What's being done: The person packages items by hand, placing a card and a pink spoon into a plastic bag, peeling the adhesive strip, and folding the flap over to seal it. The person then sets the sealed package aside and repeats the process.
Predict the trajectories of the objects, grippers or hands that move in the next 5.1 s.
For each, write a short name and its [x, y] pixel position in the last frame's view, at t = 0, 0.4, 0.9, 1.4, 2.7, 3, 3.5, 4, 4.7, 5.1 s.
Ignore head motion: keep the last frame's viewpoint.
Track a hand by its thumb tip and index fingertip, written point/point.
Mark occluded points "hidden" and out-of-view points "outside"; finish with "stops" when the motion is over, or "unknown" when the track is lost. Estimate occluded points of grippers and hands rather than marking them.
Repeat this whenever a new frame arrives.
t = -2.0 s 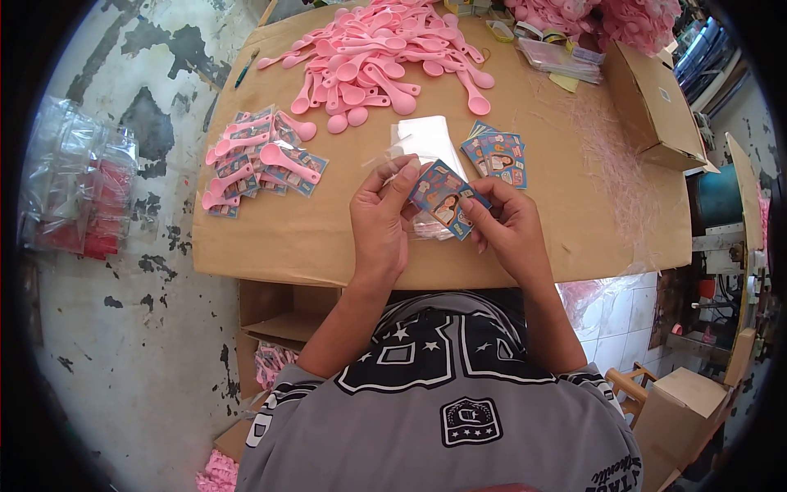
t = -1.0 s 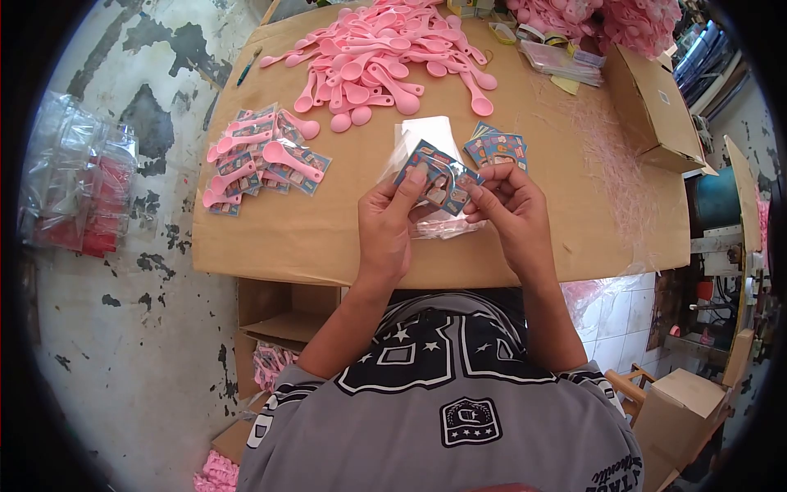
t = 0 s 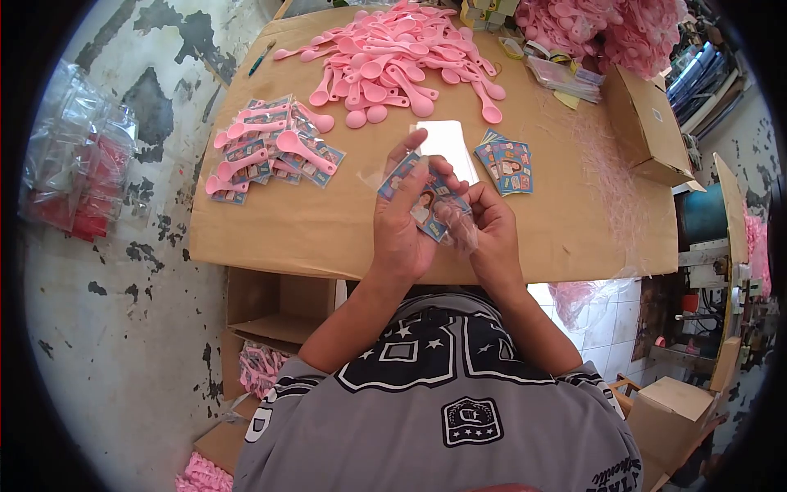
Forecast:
blue printed card: [421, 197] [386, 207] [374, 210] [354, 184] [421, 195] [437, 211] [461, 233] [462, 246] [459, 250] [467, 255]
clear plastic bag: [421, 203] [388, 209] [380, 216] [356, 187] [431, 209] [450, 232] [460, 222] [465, 232] [462, 234] [471, 239]
pink plastic spoon: hidden hidden hidden [504, 82] [414, 186] [438, 200] [459, 198] [469, 213] [464, 218] [473, 226]
left hand: [418, 166]/[422, 136] [362, 173]/[380, 160] [349, 176]/[372, 165] [321, 155]/[339, 140] [400, 157]/[427, 150] [430, 170]/[468, 163] [467, 210]/[468, 181] [473, 227]/[462, 169] [473, 227]/[460, 173] [473, 242]/[468, 189]
right hand: [440, 206]/[458, 209] [458, 248]/[450, 239] [480, 85]/[483, 73] [516, 87]/[522, 85] [505, 242]/[507, 219] [482, 226]/[463, 212] [478, 222]/[487, 179] [488, 182]/[491, 165] [535, 177]/[541, 162] [500, 185]/[506, 175]

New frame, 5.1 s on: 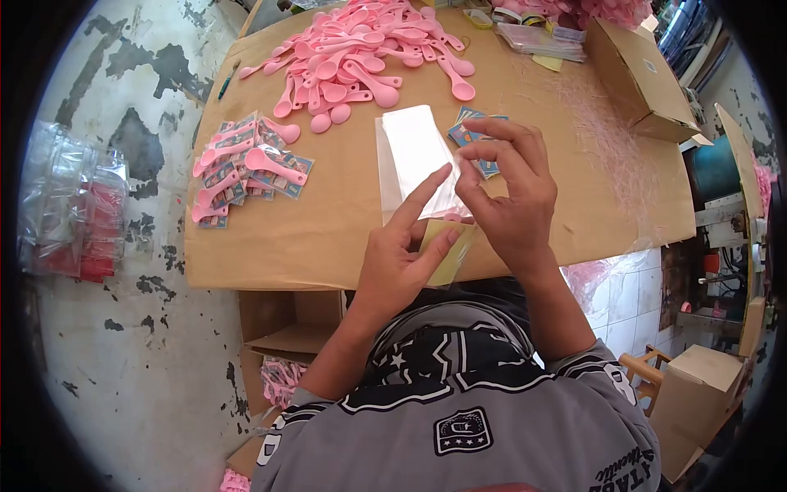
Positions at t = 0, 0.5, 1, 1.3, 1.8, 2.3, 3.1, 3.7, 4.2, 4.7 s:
blue printed card: [448, 251] [430, 234] [442, 230] [450, 239] [441, 233] [442, 229] [270, 161] [288, 183] stops
clear plastic bag: [448, 234] [429, 221] [441, 222] [448, 237] [441, 232] [442, 227] [270, 161] [285, 185] stops
pink plastic spoon: [451, 218] [422, 201] [435, 198] [439, 203] [434, 207] [432, 197] [273, 161] [282, 185] stops
blue printed card: [487, 141] [487, 141] [487, 141] [487, 141] [487, 141] [487, 141] [487, 141] [514, 134] [509, 130] [424, 171]
clear plastic bag: hidden hidden hidden hidden hidden hidden [405, 170] [392, 165] [383, 173] [383, 159]
left hand: [449, 237]/[436, 178] [428, 209]/[428, 181] [418, 204]/[422, 184] [413, 215]/[420, 203] [423, 227]/[411, 184] [418, 233]/[424, 195] [260, 195]/[258, 161] [391, 177]/[370, 182] [375, 175]/[361, 170] [382, 164]/[387, 166]
right hand: [466, 168]/[470, 156] [543, 164]/[542, 154] [463, 196]/[455, 188] [475, 201]/[463, 197] [459, 211]/[451, 187] [466, 196]/[460, 163] [548, 150]/[551, 135] [509, 143]/[526, 150] [508, 138]/[505, 133] [434, 174]/[432, 171]

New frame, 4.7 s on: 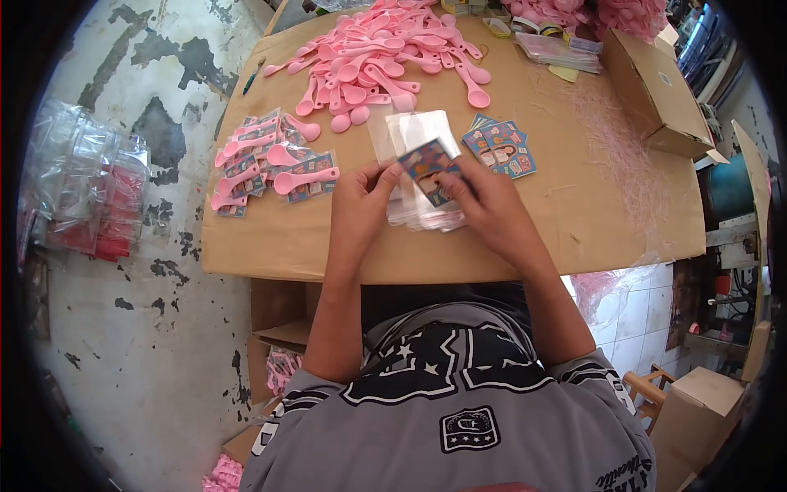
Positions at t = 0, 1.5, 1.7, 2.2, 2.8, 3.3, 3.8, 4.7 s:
blue printed card: [434, 173] [409, 161] [418, 155] [410, 171] [347, 157] [313, 130] [332, 109] [336, 113]
clear plastic bag: [396, 160] [407, 162] [407, 150] [424, 185] [353, 158] [319, 127] [345, 100] [348, 106]
pink plastic spoon: [472, 87] [472, 87] [472, 87] [472, 87] [472, 87] [458, 91] [415, 151] [427, 154]
left hand: [396, 165]/[401, 168] [421, 173]/[426, 155] [427, 173]/[427, 153] [400, 144]/[395, 97] [310, 130]/[331, 120] [262, 116]/[297, 93] [277, 102]/[317, 74] [283, 104]/[317, 77]
right hand: [443, 177]/[443, 173] [453, 173]/[458, 165] [445, 170]/[443, 160] [437, 190]/[453, 190] [475, 140]/[471, 127] [474, 77]/[466, 71] [442, 159]/[438, 156] [471, 167]/[463, 144]

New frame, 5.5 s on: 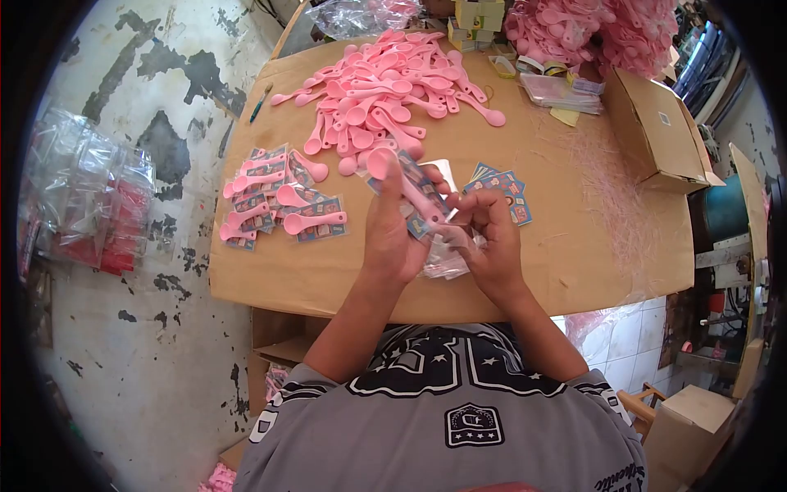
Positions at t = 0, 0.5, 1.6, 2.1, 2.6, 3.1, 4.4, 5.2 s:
blue printed card: [409, 193] [394, 194] [436, 247] [446, 241] [427, 239] [436, 228] [344, 193] [299, 200]
clear plastic bag: [421, 205] [407, 211] [440, 231] [450, 228] [427, 224] [435, 217] [346, 190] [295, 200]
pink plastic spoon: [405, 186] [387, 187] hidden hidden hidden [438, 201] [348, 189] [294, 201]
left hand: [383, 166]/[415, 154] [374, 161]/[399, 149] [438, 214]/[434, 177] [458, 232]/[453, 180] [417, 210]/[420, 189] [422, 207]/[426, 190] [342, 207]/[344, 183] [412, 229]/[391, 229]
right hand: [443, 227]/[461, 205] [472, 259]/[463, 257] [469, 196]/[474, 172] [475, 184]/[478, 173] [623, 157]/[623, 124] [457, 202]/[452, 198] [503, 187]/[508, 166] [526, 191]/[530, 196]

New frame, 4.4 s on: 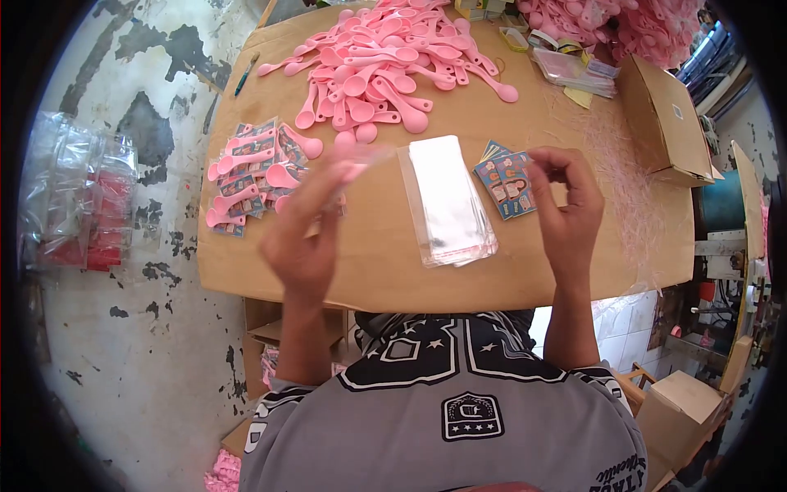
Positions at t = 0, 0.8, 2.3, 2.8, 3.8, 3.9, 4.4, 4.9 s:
blue printed card: [344, 175] [291, 181] stops
clear plastic bag: [347, 172] [287, 181] stops
pink plastic spoon: [349, 171] [285, 182] stops
blue printed card: [510, 184] [531, 172] [448, 209] [443, 184] [376, 213] [375, 209] [380, 228] [324, 190]
clear plastic bag: [443, 203] [443, 203] [415, 191] [441, 186] [395, 208] [383, 204] [387, 224] [349, 192]
pink plastic spoon: [494, 84] [494, 84] [494, 84] [494, 84] [494, 84] [494, 84] [489, 127] [479, 190]
left hand: [345, 195]/[349, 168] [420, 214]/[396, 213] [412, 187]/[412, 169] [447, 192]/[448, 176] [392, 179]/[402, 154] [377, 174]/[389, 158] [364, 188]/[381, 173] [294, 168]/[315, 147]
right hand: [526, 175]/[533, 153] [543, 177]/[546, 182] [475, 215]/[469, 208] [482, 204]/[485, 196] [433, 224]/[443, 213] [438, 225]/[442, 219] [485, 77]/[474, 57] [507, 189]/[508, 178]

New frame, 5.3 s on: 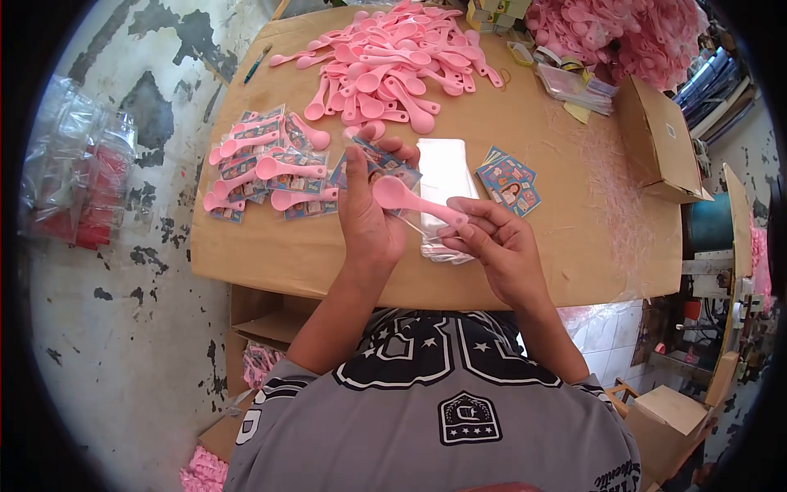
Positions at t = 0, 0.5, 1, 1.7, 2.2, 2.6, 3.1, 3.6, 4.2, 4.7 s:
blue printed card: [379, 176] [440, 189] [420, 188] [459, 228] [456, 243] [450, 243] [456, 230] [466, 231] [455, 231] [471, 241]
clear plastic bag: [393, 191] [448, 200] [429, 212] [463, 207] [463, 224] [456, 226] [458, 216] [468, 222] [456, 223] [471, 238]
pink plastic spoon: [418, 203] [435, 179] [417, 179] [471, 194] [469, 196] [467, 198] [464, 200] [469, 205] [458, 202] [466, 214]
left hand: [346, 149]/[372, 131] [422, 152]/[453, 147] [407, 146]/[443, 143] [470, 198]/[473, 174] [470, 225]/[465, 168] [464, 231]/[459, 183] [462, 210]/[464, 183] [456, 210]/[460, 195] [439, 206]/[446, 190] [437, 221]/[447, 219]
right hand: [463, 224]/[453, 206] [465, 226]/[490, 194] [486, 220]/[469, 201] [475, 218]/[498, 163] [487, 186]/[489, 165] [514, 166]/[519, 156] [504, 201]/[499, 196] [488, 206]/[484, 205] [484, 204]/[476, 196] [501, 217]/[492, 219]

